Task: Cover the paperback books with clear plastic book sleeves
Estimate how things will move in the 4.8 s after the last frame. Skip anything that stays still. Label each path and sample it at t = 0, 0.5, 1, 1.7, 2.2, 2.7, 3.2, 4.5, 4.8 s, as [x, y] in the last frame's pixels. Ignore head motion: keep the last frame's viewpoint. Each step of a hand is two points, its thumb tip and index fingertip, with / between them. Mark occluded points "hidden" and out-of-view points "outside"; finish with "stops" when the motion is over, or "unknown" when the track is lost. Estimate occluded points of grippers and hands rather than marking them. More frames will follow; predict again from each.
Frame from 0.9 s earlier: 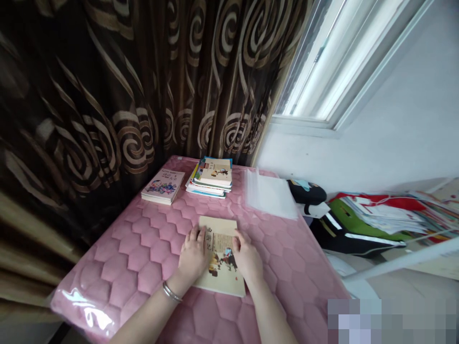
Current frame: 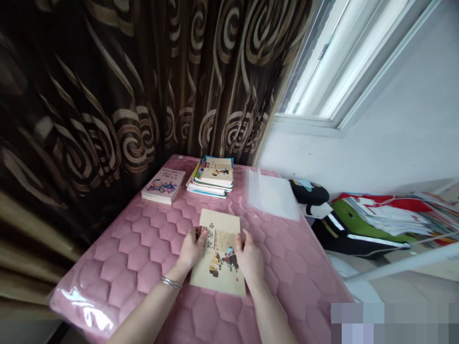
left hand: [207, 229]/[204, 231] [206, 224]/[204, 226] [201, 231]/[204, 223] [220, 224]/[216, 212] [202, 231]/[200, 217] [203, 232]/[201, 217] [203, 231]/[201, 217] [204, 259]/[208, 239] [204, 260]/[208, 240]
right hand: [240, 236]/[244, 230] [239, 230]/[238, 227] [236, 233]/[232, 233] [237, 235]/[231, 232] [238, 236]/[236, 231] [207, 229]/[210, 217] [231, 225]/[234, 215] [227, 264]/[229, 245] [213, 250]/[211, 234]

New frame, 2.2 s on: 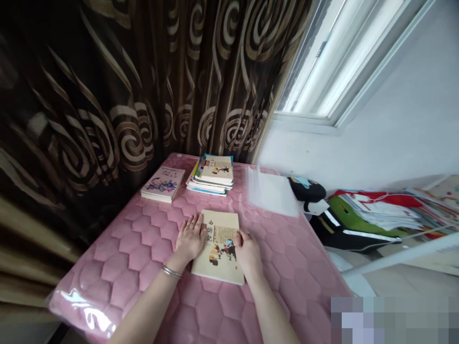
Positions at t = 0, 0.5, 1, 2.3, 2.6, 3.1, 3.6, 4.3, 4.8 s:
left hand: [203, 229]/[201, 215] [204, 230]/[201, 216] [204, 229]/[201, 215] [206, 258]/[209, 237] [206, 258]/[209, 238] [205, 259]/[204, 242] [205, 258]/[204, 241] unknown
right hand: [239, 233]/[236, 228] [208, 227]/[210, 215] [232, 223]/[234, 213] [229, 261]/[230, 242] [214, 248]/[212, 232] [205, 233]/[201, 222] [205, 228]/[206, 215] [235, 243]/[236, 229] [240, 238]/[243, 228]

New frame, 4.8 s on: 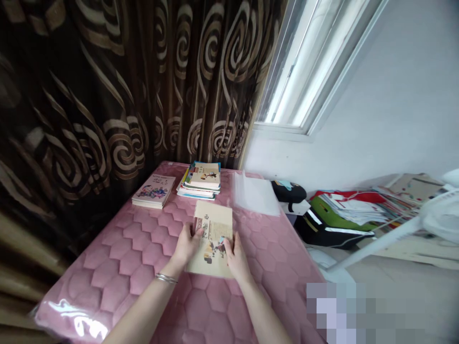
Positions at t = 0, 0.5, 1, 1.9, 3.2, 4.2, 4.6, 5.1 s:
cream illustrated paperback book: [212, 239] [217, 215] [203, 239] [205, 242] [207, 244] [207, 240] [206, 240] [205, 244]
clear plastic book sleeve: [212, 239] [214, 217] [203, 222] [206, 217] [204, 212] stops
left hand: [203, 227]/[197, 229] [191, 218]/[188, 221] [178, 224]/[177, 220] [180, 217]/[184, 216] [187, 224]/[189, 219] [191, 263]/[200, 244] [192, 256]/[200, 245] [191, 234]/[190, 239]
right hand: [226, 238]/[230, 229] [221, 222]/[222, 216] [219, 258]/[209, 251] [224, 253]/[215, 254] [214, 212]/[212, 210] [216, 262]/[210, 251] [214, 259]/[211, 252] [216, 237]/[219, 245]

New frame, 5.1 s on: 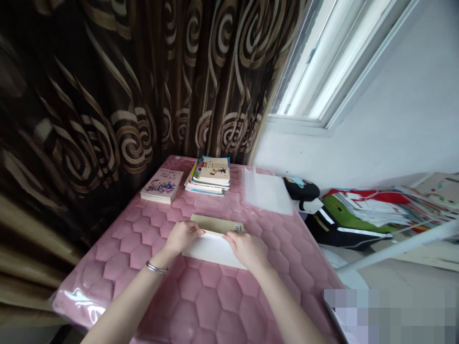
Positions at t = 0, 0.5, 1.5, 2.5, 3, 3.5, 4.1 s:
cream illustrated paperback book: [214, 241] [213, 242] [214, 233] [220, 259] stops
left hand: [201, 231]/[200, 236] [198, 224]/[195, 224] [219, 259]/[225, 247] [231, 292]/[235, 276] [188, 218]/[190, 216] [197, 217]/[196, 209] [199, 223]/[197, 208]
right hand: [226, 235]/[230, 243] [226, 229]/[224, 228] [213, 228]/[213, 212] [210, 239]/[208, 224] [205, 239]/[209, 223] [204, 241]/[207, 224] [205, 241]/[205, 226]

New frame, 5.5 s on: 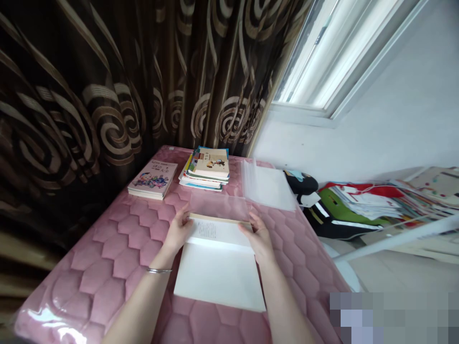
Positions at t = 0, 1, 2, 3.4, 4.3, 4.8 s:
right hand: [239, 223]/[246, 211] [239, 225]/[248, 209] [245, 224]/[249, 222] unknown

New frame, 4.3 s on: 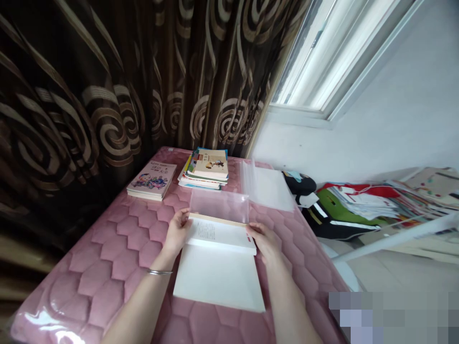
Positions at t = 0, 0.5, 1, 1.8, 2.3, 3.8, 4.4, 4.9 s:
left hand: [195, 219]/[191, 211] [194, 220]/[191, 211] [193, 219]/[189, 212] [192, 219]/[189, 214] [193, 221]/[192, 218] [193, 220]/[192, 219] [192, 221]/[192, 222] [193, 219]/[190, 225]

